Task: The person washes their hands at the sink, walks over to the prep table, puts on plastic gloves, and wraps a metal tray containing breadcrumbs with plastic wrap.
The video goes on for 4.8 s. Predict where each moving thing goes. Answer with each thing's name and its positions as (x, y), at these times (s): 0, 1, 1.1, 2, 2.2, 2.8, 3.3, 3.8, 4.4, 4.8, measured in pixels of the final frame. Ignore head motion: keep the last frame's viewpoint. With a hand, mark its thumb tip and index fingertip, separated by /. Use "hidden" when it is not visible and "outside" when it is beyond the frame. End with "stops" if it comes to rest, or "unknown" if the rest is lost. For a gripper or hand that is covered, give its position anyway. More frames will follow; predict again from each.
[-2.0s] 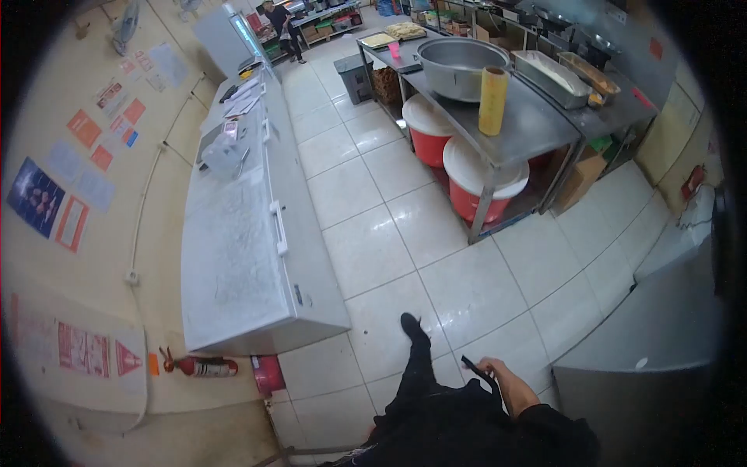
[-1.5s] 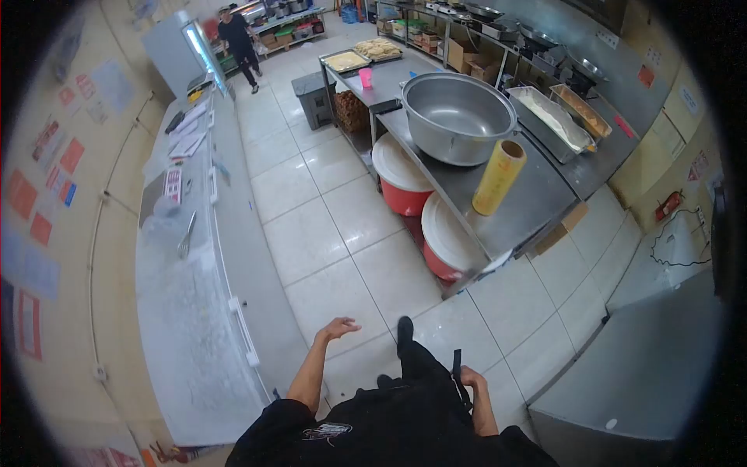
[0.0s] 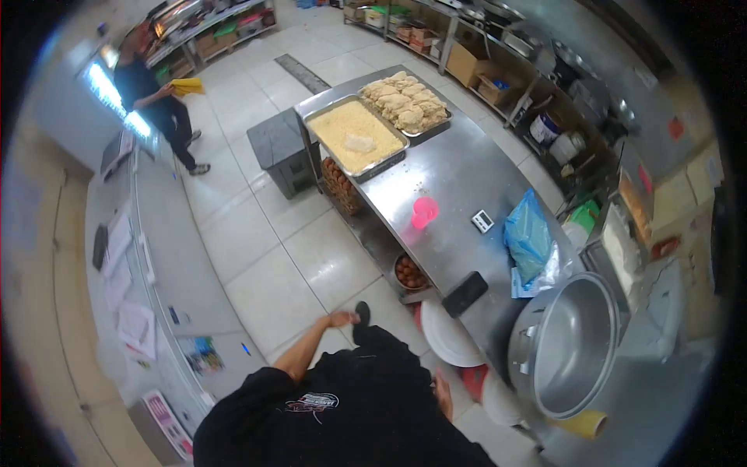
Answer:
clear plastic glove: (358, 144) (340, 109) (340, 107) (328, 78) (326, 77) (329, 71) (337, 67) (359, 95) (371, 184) (368, 179)
left hand: (354, 315)/(356, 315) (321, 89)/(325, 87) (332, 86)/(339, 86) (313, 77)/(325, 75) (305, 78)/(315, 76) (303, 72)/(307, 72) (314, 68)/(314, 63) (334, 99)/(331, 99) (325, 133)/(324, 132) (314, 109)/(313, 107)
right hand: (443, 373)/(432, 377) (339, 97)/(341, 96) (341, 93)/(345, 90) (328, 59)/(324, 55) (325, 58)/(326, 57) (313, 57)/(327, 63) (323, 56)/(342, 55) (363, 81)/(375, 82) (373, 154)/(375, 165) (368, 153)/(373, 162)

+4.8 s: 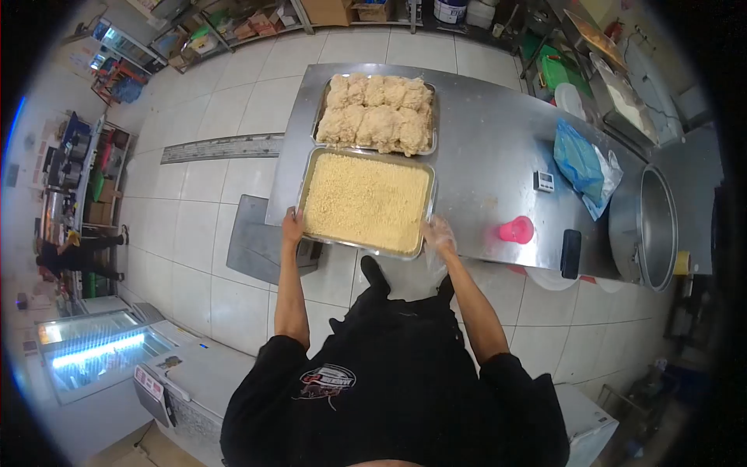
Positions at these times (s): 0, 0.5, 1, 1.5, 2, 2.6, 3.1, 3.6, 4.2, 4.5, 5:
metal tray of breadcrumbs: (365, 202) (369, 212) (378, 214) stops
clear plastic glove: (439, 239) (438, 249) (452, 237) (379, 182) (359, 173) (455, 209) (326, 244) (329, 245) (417, 275) (449, 257) (462, 210)
left hand: (300, 214)/(295, 211) (306, 217)/(304, 215) (316, 174)/(310, 174) (309, 199)/(312, 204) (286, 220)/(300, 224) (295, 230)/(307, 232) (283, 229)/(302, 231) (278, 231)/(299, 231) (298, 232)/(304, 229) (310, 242)/(310, 231) (313, 237)/(311, 235)
right hand: (425, 220)/(432, 220) (427, 228)/(434, 233) (439, 221)/(451, 221) (364, 172)/(386, 156) (335, 161)/(346, 149) (435, 198)/(444, 185) (316, 243)/(306, 228) (315, 260)/(308, 248) (397, 273)/(399, 252) (428, 260)/(427, 242) (442, 199)/(449, 210)

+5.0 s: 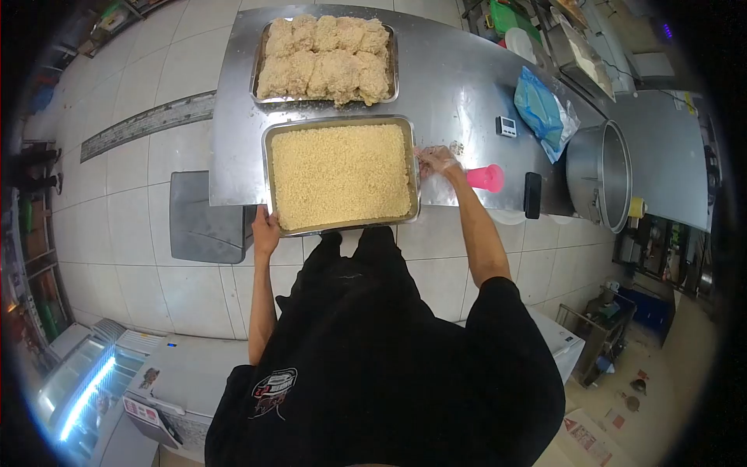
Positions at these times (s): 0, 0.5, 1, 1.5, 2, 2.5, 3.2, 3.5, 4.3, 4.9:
metal tray of breadcrumbs: (341, 175) (341, 175) (345, 170) (345, 170) (345, 170) (345, 170) (345, 170) (345, 170) (377, 251) (491, 327)
clear plastic glove: (437, 162) (442, 218) (428, 203) (240, 194) (225, 268) (238, 260) (215, 229) hidden hidden hidden
left hand: (273, 213)/(270, 211) (273, 212)/(269, 215) (291, 222)/(266, 206) (223, 175)/(198, 179) (220, 272)/(218, 273) (234, 263)/(236, 265) (222, 226)/(234, 228) (266, 224)/(270, 222) (285, 251)/(280, 248) (522, 298)/(509, 298)
right hand: (414, 152)/(420, 163) (430, 232)/(430, 229) (425, 186)/(423, 178) (231, 217)/(231, 182) (370, 254)/(387, 257) (386, 270)/(381, 273) (436, 243)/(428, 253) (440, 236)/(441, 240) (449, 296)/(444, 295) (499, 386)/(495, 388)

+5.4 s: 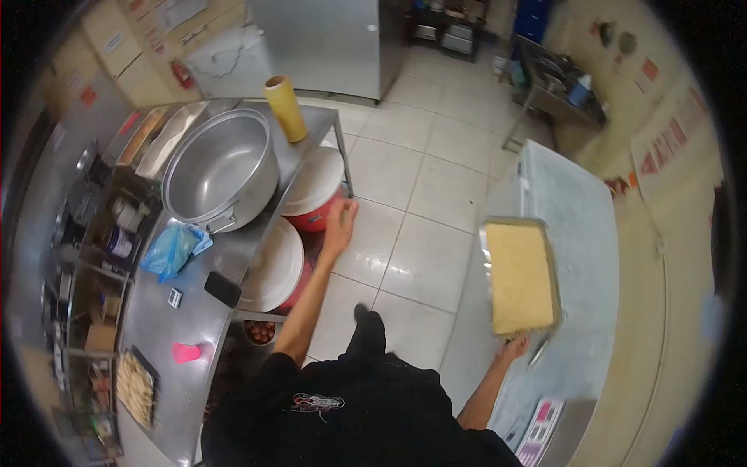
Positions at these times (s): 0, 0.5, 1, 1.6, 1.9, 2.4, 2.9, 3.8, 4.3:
metal tray of breadcrumbs: (519, 277) (549, 257) (560, 249) stops
yellow roll of plastic wrap: (286, 110) (287, 105) (314, 96) (513, 136) (538, 146) (536, 142) (527, 138) (527, 139) (545, 132)
left hand: (353, 205)/(352, 204) (289, 86)/(284, 80) (318, 72)/(307, 70) (518, 110)/(513, 109) (549, 121)/(545, 121) (552, 123)/(548, 123) (543, 120)/(540, 120) (545, 119)/(542, 119) (567, 108)/(565, 109)
right hand: (522, 330)/(520, 330) (518, 249)/(521, 250) (467, 250)/(469, 251) (554, 247)/(550, 250) (559, 224)/(570, 236) (546, 195)/(557, 200) (553, 200)/(564, 206) stops

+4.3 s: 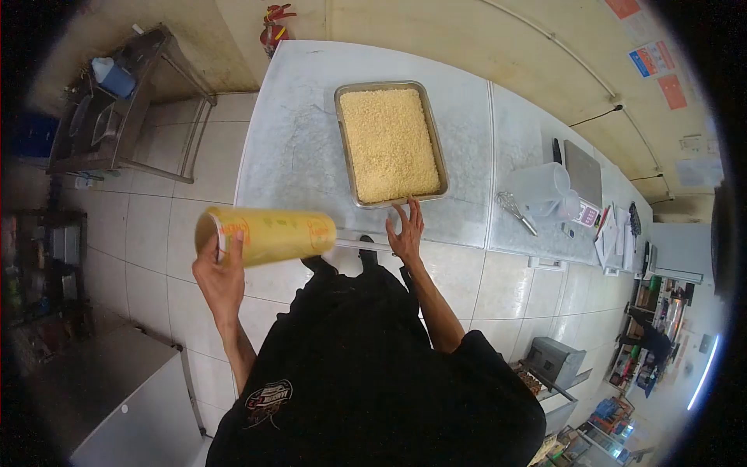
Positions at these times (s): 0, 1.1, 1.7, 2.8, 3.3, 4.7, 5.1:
metal tray of breadcrumbs: (390, 144) (388, 144) (389, 144) (386, 184) (392, 178) stops
yellow roll of plastic wrap: (266, 236) (286, 167) stops
left hand: (241, 232)/(237, 229) (317, 166)/(299, 139) (369, 214)/(358, 200) (343, 233)/(333, 215) (346, 226)/(338, 210) (351, 232)/(342, 217) (354, 232)/(345, 216)
right hand: (390, 222)/(400, 203) (422, 202)/(441, 200) (433, 194)/(442, 192) (355, 119)/(351, 97) (403, 110)/(400, 102) (405, 111)/(414, 114) (439, 111)/(440, 109)

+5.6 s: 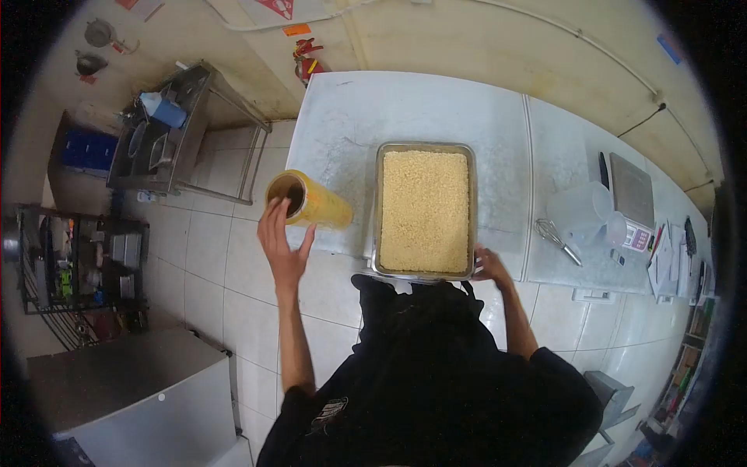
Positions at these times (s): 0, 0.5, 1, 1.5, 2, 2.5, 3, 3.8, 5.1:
metal tray of breadcrumbs: (425, 210) (417, 167) (412, 157) (412, 157) (417, 157) (414, 161) stops
yellow roll of plastic wrap: (309, 202) (291, 215) (327, 243) (402, 262) (430, 255) stops
left hand: (301, 223)/(273, 207) (262, 219)/(237, 206) (273, 265)/(279, 264) (344, 253)/(342, 253) (404, 208)/(393, 208) (376, 204)/(372, 194) (403, 252)/(402, 244) (392, 254)/(388, 250) (396, 244)/(392, 237)
right hand: (477, 246)/(480, 251) (446, 208)/(447, 212) (458, 236)/(461, 233) (444, 245)/(455, 225) (450, 258)/(451, 248) (439, 251)/(442, 247) (438, 245)/(440, 245) (407, 254)/(406, 246) (401, 239)/(400, 236)

